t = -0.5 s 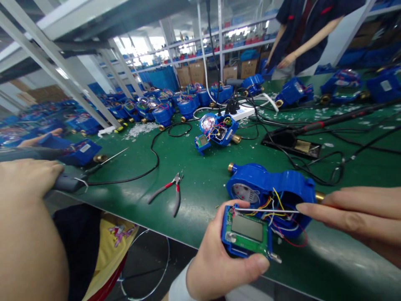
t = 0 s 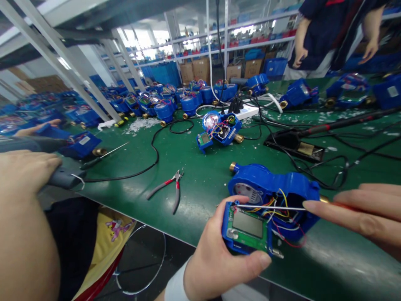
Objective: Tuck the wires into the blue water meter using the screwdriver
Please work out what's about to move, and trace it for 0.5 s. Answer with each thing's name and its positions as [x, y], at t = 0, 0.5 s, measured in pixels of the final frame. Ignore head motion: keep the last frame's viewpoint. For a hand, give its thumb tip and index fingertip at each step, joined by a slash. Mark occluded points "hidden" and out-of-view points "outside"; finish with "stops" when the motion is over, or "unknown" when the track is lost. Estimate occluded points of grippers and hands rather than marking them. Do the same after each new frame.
LCD circuit board module in blue casing: [247, 230] [255, 240]
left hand: [271, 267]/[247, 201] [274, 292]/[263, 212]

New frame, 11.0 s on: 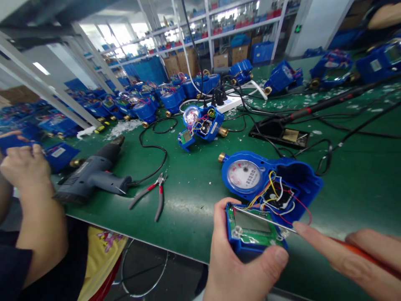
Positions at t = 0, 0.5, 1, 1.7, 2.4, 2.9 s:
orange-handled screwdriver: hidden hidden [294, 209] [293, 204] [299, 191] [306, 187]
LCD circuit board module in blue casing: [254, 229] [253, 229] [257, 233] [255, 231] [258, 233] [261, 237]
left hand: [290, 250]/[242, 208] [288, 252]/[243, 208] [293, 261]/[247, 210] [288, 258]/[245, 209] [293, 273]/[246, 205] [295, 287]/[249, 208]

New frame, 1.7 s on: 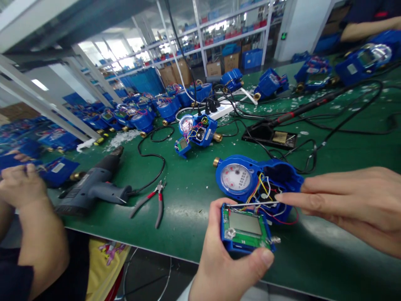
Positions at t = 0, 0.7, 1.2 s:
orange-handled screwdriver: [279, 201] [282, 189] [286, 185]
left hand: [274, 250]/[237, 209] [278, 262]/[239, 205] [281, 275]/[242, 208]
right hand: [319, 207]/[278, 205] [319, 182]/[280, 184] [318, 177]/[282, 187]

